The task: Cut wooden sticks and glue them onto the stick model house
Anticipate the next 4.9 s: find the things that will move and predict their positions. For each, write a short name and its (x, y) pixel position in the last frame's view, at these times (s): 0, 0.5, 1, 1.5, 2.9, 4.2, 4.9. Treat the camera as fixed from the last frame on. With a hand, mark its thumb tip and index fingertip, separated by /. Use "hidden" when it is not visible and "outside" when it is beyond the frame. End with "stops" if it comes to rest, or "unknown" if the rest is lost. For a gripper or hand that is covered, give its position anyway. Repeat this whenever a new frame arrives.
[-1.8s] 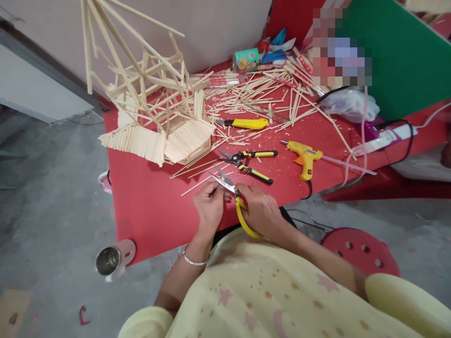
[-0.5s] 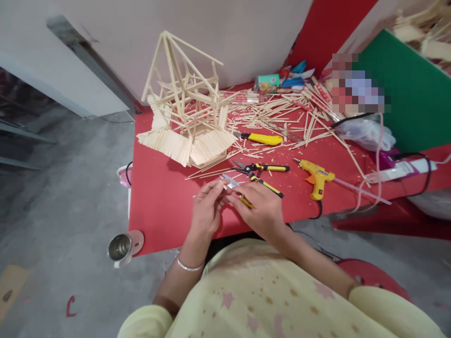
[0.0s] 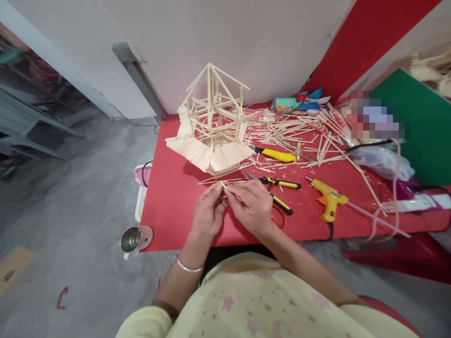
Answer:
scissors with yellow and red handles: (271, 207) (271, 207) (271, 207) (271, 207) (271, 207) (253, 207) (256, 211)
short wooden stick piece: (224, 186) (211, 170) (211, 168) (211, 167) (227, 192) (245, 197) (241, 200)
left hand: (221, 186)/(223, 183) (211, 180)/(211, 173) (211, 177)/(210, 171) (210, 177)/(211, 170) (226, 191)/(226, 189) (249, 199)/(245, 196) (243, 201)/(243, 200)
right hand: (230, 193)/(226, 190) (217, 178)/(213, 172) (216, 176)/(213, 171) (216, 176)/(214, 167) (231, 199)/(227, 196) (257, 212)/(254, 211) (265, 201)/(262, 199)

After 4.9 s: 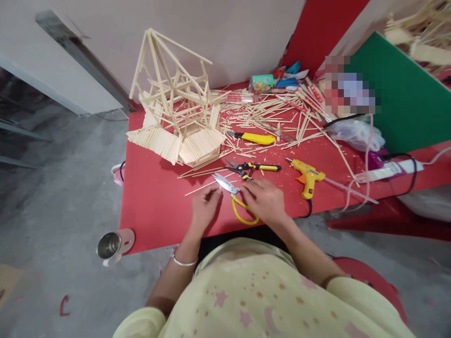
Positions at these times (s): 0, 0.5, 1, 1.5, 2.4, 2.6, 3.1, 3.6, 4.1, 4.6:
scissors with yellow and red handles: (237, 198) (240, 198) (240, 198) (240, 198) (240, 198) (240, 198) (240, 198) (233, 187) (237, 193) (237, 193)
short wooden stick piece: (220, 190) hidden hidden hidden (211, 195) (213, 196) (213, 198) stops
short wooden stick piece: hidden hidden hidden hidden hidden hidden hidden (229, 191) (217, 198) (217, 198)
left hand: (222, 190)/(222, 189) (217, 190)/(218, 191) (217, 192)/(218, 190) (213, 194)/(216, 196) (211, 197)/(212, 191) (211, 197)/(213, 193) (213, 201)/(214, 194) stops
right hand: (244, 188)/(242, 186) (249, 156)/(251, 156) (238, 149)/(241, 149) (245, 151)/(245, 149) (225, 197)/(228, 195) (225, 197)/(226, 196) (227, 198)/(228, 196) (229, 195)/(232, 193) (220, 201)/(220, 201) (220, 201)/(218, 199)

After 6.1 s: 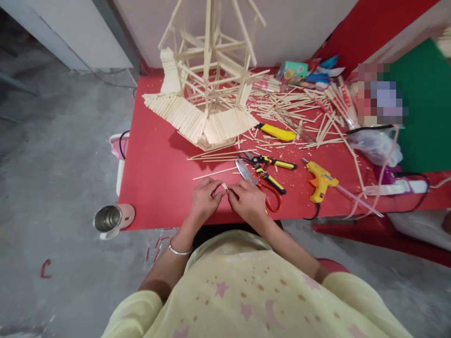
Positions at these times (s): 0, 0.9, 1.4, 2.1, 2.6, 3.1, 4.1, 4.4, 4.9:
short wooden stick piece: hidden hidden (238, 164) (229, 193) (224, 191) stops
yellow utility knife: (276, 132) (264, 126) (277, 130) stops
left hand: (224, 190)/(224, 182) (225, 186)/(228, 181) (222, 187)/(223, 182) (222, 195)/(223, 190) (219, 195)/(219, 190) (220, 194)/(221, 193) stops
right hand: (229, 189)/(229, 189) (271, 132)/(268, 135) (244, 163)/(237, 163) (233, 194)/(231, 193) (229, 194)/(224, 192) stops

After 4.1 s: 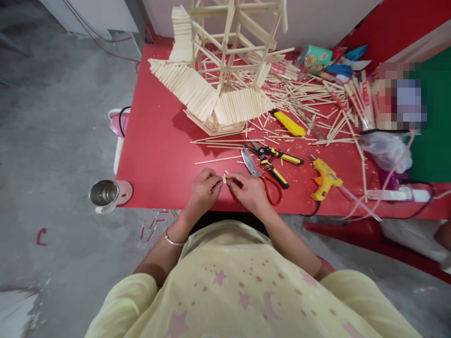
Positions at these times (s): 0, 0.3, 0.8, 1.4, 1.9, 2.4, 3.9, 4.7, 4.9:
scissors with yellow and red handles: (259, 176) (259, 176) (259, 176) (259, 176) (259, 176) (259, 176) (255, 177) (270, 182) (272, 185)
short wooden stick piece: (223, 180) (223, 180) (223, 180) (224, 180) (223, 181) (228, 172) hidden hidden hidden
short wooden stick piece: (225, 179) (226, 179) (225, 179) (226, 179) (225, 179) hidden hidden hidden (250, 158)
left hand: (222, 181)/(224, 181) (223, 182)/(224, 181) (223, 182)/(224, 181) (223, 182)/(224, 181) (223, 183)/(224, 181) (225, 176)/(227, 179) (244, 171)/(245, 171) (245, 165)/(245, 168) (253, 161)/(250, 155)
right hand: (230, 182)/(224, 177) (230, 182)/(225, 178) (230, 182)/(225, 178) (231, 179)/(226, 176) (227, 179)/(229, 180) (239, 175)/(238, 179) (254, 185)/(261, 174) (268, 187)/(273, 169) (266, 189)/(269, 168)

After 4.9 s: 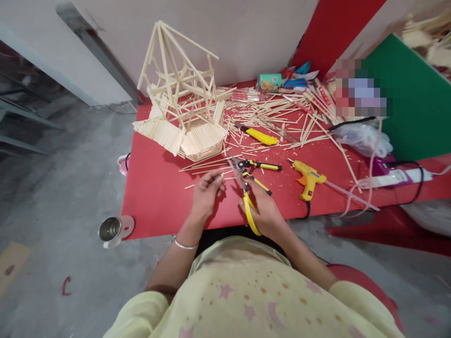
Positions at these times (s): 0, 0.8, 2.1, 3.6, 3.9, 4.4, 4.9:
scissors with yellow and red handles: (246, 195) (242, 201) (247, 212) (233, 191) (226, 188) (223, 199) (223, 199)
short wooden stick piece: (222, 176) (230, 185) (236, 192) (219, 185) (217, 182) (190, 158) (182, 153)
left hand: (224, 178)/(223, 173) (233, 183)/(229, 180) (238, 191)/(229, 190) (219, 185)/(222, 185) (216, 180)/(217, 185) (182, 166)/(189, 165) (181, 162)/(183, 156)
right hand: (242, 199)/(243, 180) (235, 202)/(238, 187) (245, 214)/(240, 206) (236, 199)/(240, 188) (225, 189)/(224, 181) (198, 169)/(190, 161) (188, 162)/(185, 157)

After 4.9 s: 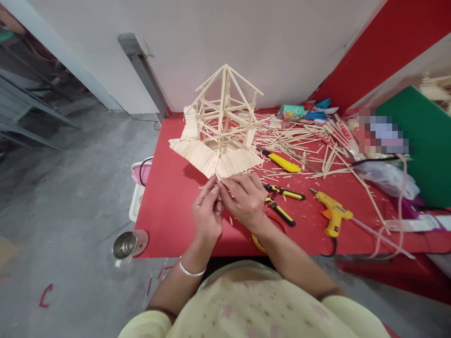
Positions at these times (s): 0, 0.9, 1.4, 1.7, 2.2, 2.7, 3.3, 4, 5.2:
scissors with yellow and red handles: (266, 232) (266, 232) (266, 232) (272, 224) (290, 239) (284, 236) (283, 240) (279, 241) (256, 225)
short wooden stick piece: (218, 177) (222, 195) (250, 205) (251, 209) (260, 215) (260, 216) (263, 216) (263, 217) (240, 205)
left hand: (217, 187)/(217, 179) (225, 195)/(228, 197) (255, 209)/(249, 206) (258, 214)/(251, 211) (266, 216)/(261, 215) (264, 216)/(264, 220) (266, 215)/(265, 217) (267, 217)/(265, 217) (242, 206)/(239, 206)
right hand: (223, 187)/(220, 181) (227, 207)/(223, 203) (277, 217)/(277, 213) (274, 237)/(270, 214) (265, 239)/(272, 220) (271, 237)/(267, 218) (273, 238)/(269, 220) (272, 244)/(267, 230) (260, 234)/(262, 217)

